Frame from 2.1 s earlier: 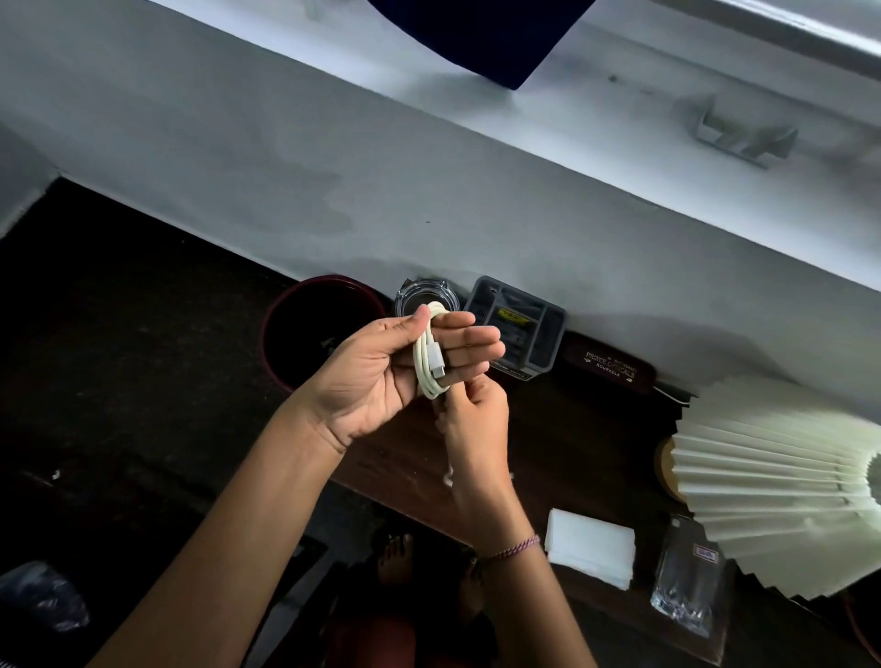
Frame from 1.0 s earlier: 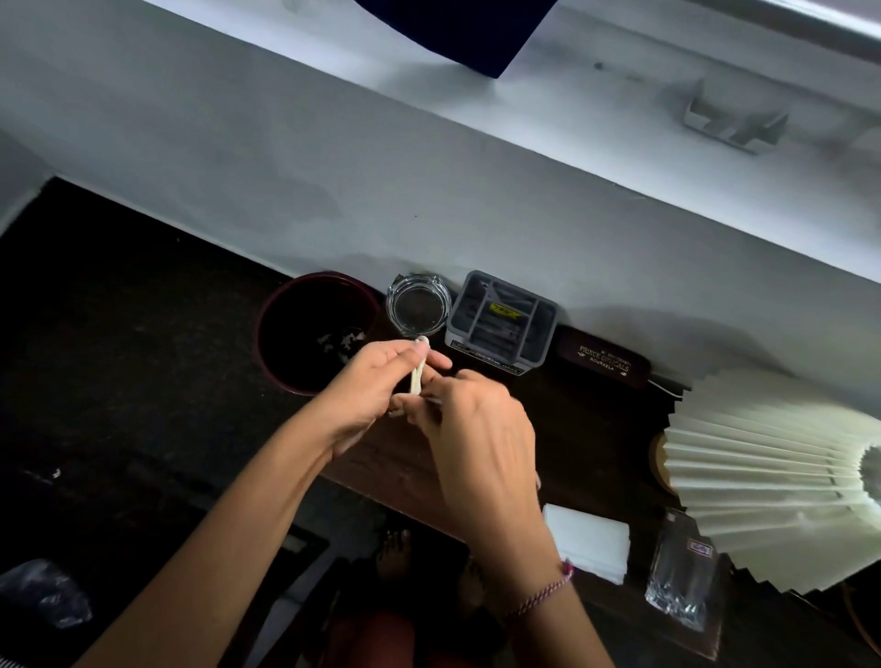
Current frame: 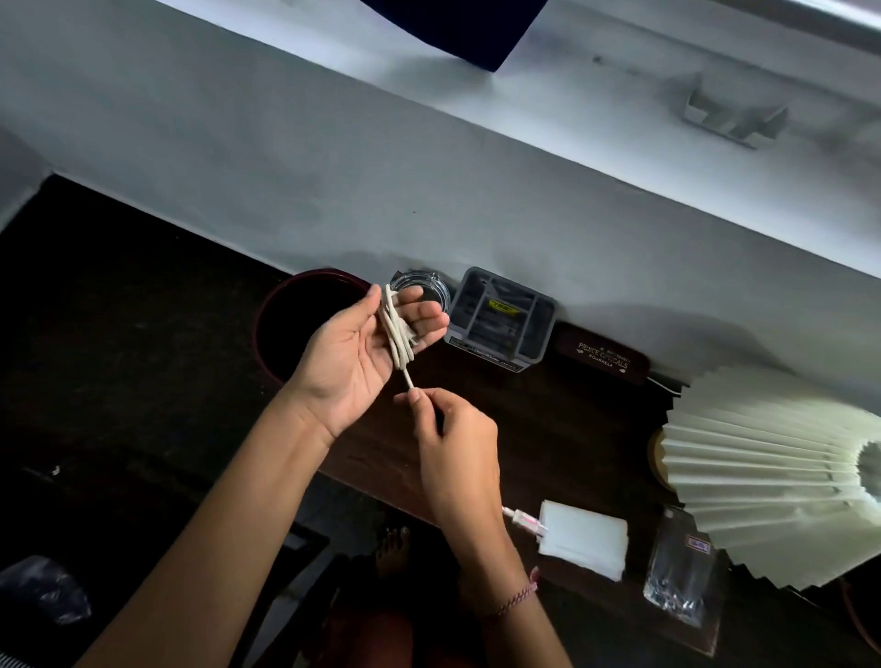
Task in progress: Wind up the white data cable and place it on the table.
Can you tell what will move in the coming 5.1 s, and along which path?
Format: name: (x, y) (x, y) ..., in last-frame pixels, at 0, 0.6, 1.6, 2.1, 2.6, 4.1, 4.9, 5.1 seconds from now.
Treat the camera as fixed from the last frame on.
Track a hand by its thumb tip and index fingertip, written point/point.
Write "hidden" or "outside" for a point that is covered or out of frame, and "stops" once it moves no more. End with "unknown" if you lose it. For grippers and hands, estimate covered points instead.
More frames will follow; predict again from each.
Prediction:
white data cable: (398, 333) (431, 388) (485, 421) (497, 425) (530, 421) (570, 432) (585, 428) (577, 426)
left hand: (380, 283)/(427, 293) (441, 342)/(460, 404) (491, 355)/(463, 398) (513, 365)/(493, 419) (539, 386)/(523, 428) (545, 396)/(571, 410) (549, 397)/(564, 394) (540, 397)/(550, 393)
right hand: (415, 386)/(395, 397) (437, 340)/(468, 346) (510, 429)/(492, 404) (503, 442)/(504, 426) (519, 431)/(533, 432) (574, 427)/(569, 402) (583, 427)/(583, 410) (577, 423)/(581, 406)

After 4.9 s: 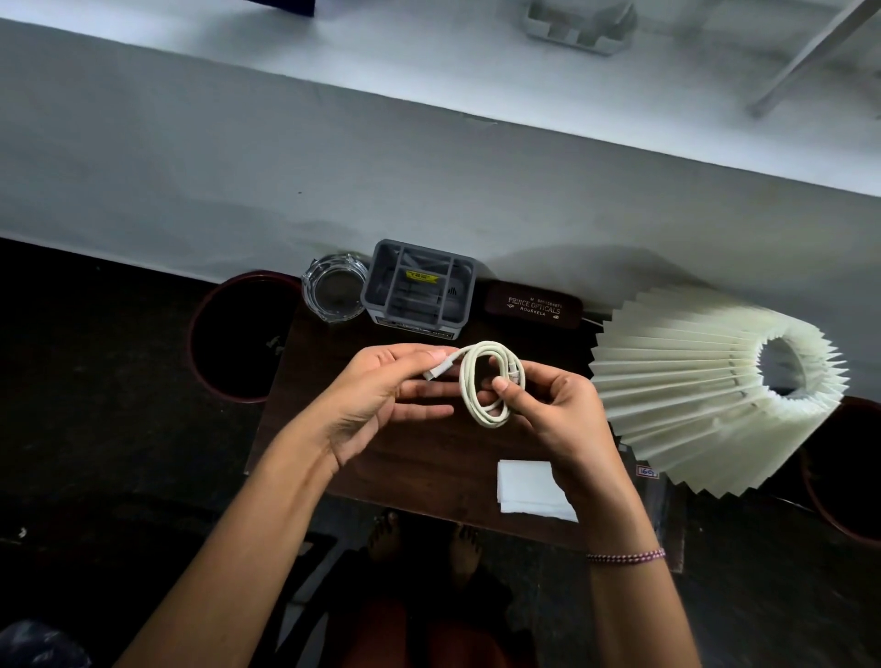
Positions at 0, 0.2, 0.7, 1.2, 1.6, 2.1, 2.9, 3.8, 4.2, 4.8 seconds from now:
white data cable: (490, 383) (487, 382) (492, 373) (482, 377) (482, 385) (484, 395) (482, 383) (474, 372) (482, 374) (498, 377)
left hand: (446, 359)/(465, 353) (445, 360)/(455, 355) (461, 369)/(474, 365) (473, 378)/(452, 361) (469, 385)/(447, 370) (475, 413)/(466, 385) (464, 380)/(467, 366) (457, 391)/(492, 365) (461, 370)/(476, 359) (477, 364)/(490, 361)
right hand: (492, 382)/(487, 365) (488, 379)/(486, 361) (498, 364)/(498, 352) (492, 363)/(496, 352) (487, 374)/(491, 360) (493, 388)/(490, 366) (487, 380)/(492, 361) (475, 363)/(482, 356) (478, 373)/(483, 365) (521, 376)/(515, 367)

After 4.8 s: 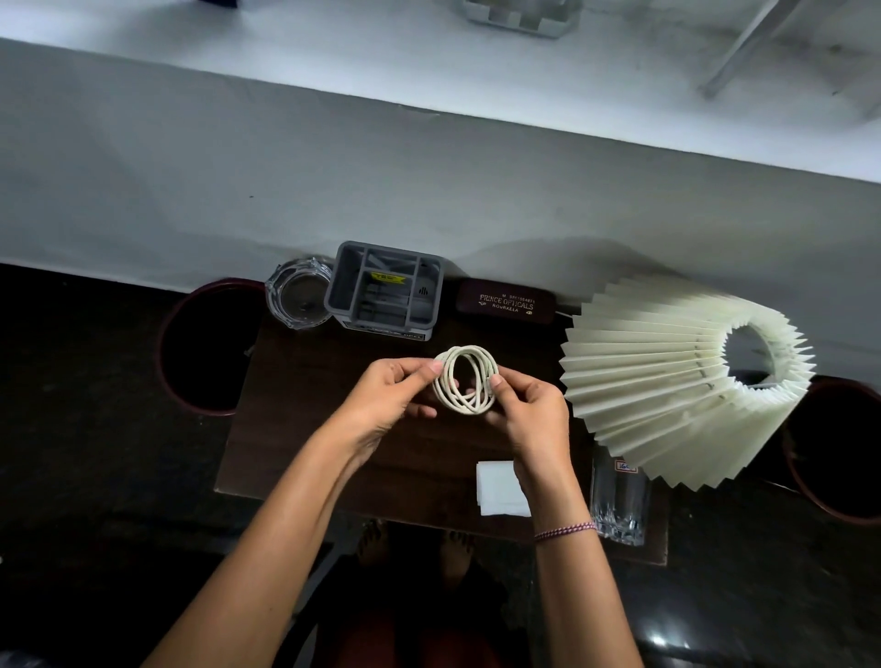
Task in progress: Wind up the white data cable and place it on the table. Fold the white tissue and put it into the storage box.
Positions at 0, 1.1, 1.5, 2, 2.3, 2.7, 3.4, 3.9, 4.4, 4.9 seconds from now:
white data cable: (465, 379) (492, 342) stops
folded white tissue: (504, 489) (504, 489) (504, 489) (504, 489) (504, 489) (483, 459) (464, 409) (454, 291) (451, 277) (439, 277)
left hand: (442, 367)/(456, 363) (478, 336)/(468, 337) (470, 347)/(468, 338) (456, 384)/(456, 365) (455, 451)/(459, 429) (441, 464)/(455, 429) (432, 460)/(433, 405) (444, 336)/(437, 271) (420, 323)/(423, 263) (413, 316)/(421, 267)
right hand: (490, 377)/(484, 368) (509, 346)/(514, 340) (518, 342)/(520, 333) (528, 378)/(532, 362) (516, 472)/(516, 459) (509, 447)/(523, 435) (464, 408)/(477, 412) (450, 281)/(475, 280) (441, 279)/(457, 277) (461, 296)/(466, 281)

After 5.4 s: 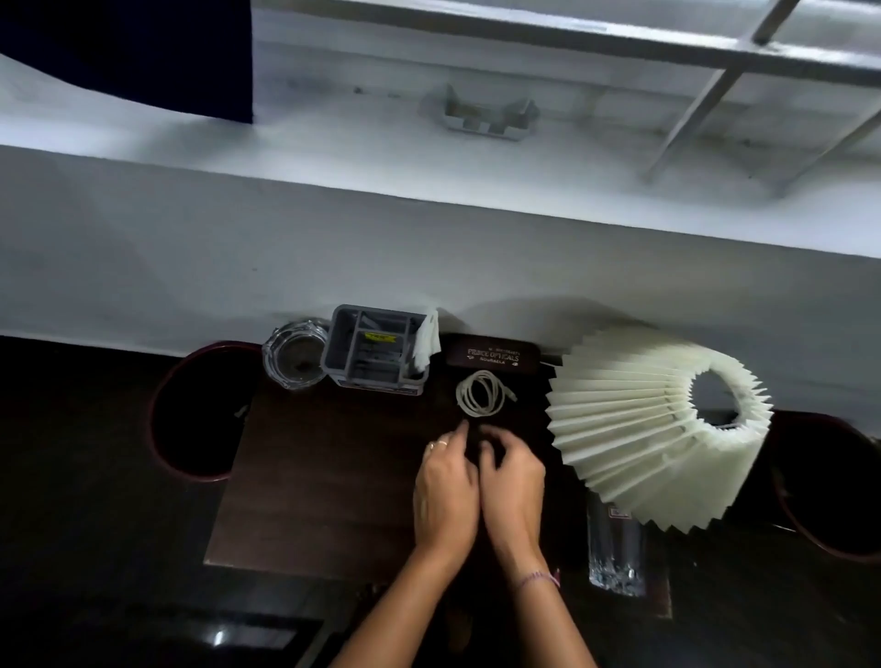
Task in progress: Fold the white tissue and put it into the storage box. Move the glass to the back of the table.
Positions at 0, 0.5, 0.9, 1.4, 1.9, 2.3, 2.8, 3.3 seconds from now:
clear drinking glass: (617, 544) (617, 544) (617, 544) (618, 550) (518, 532) (318, 445) (279, 327) (285, 335)
left hand: (465, 453)/(464, 411) (563, 525)/(547, 488) (595, 543)/(573, 502) (604, 545)/(600, 508) (527, 572)/(506, 519) (331, 486)/(305, 432) (289, 358)/(263, 323) (281, 367)/(267, 328)
right hand: (492, 439)/(486, 420) (640, 584)/(626, 559) (627, 548)/(653, 540) (618, 523)/(627, 522) (513, 561)/(529, 534) (309, 481)/(335, 427) (286, 346)/(287, 312) (298, 348)/(305, 333)

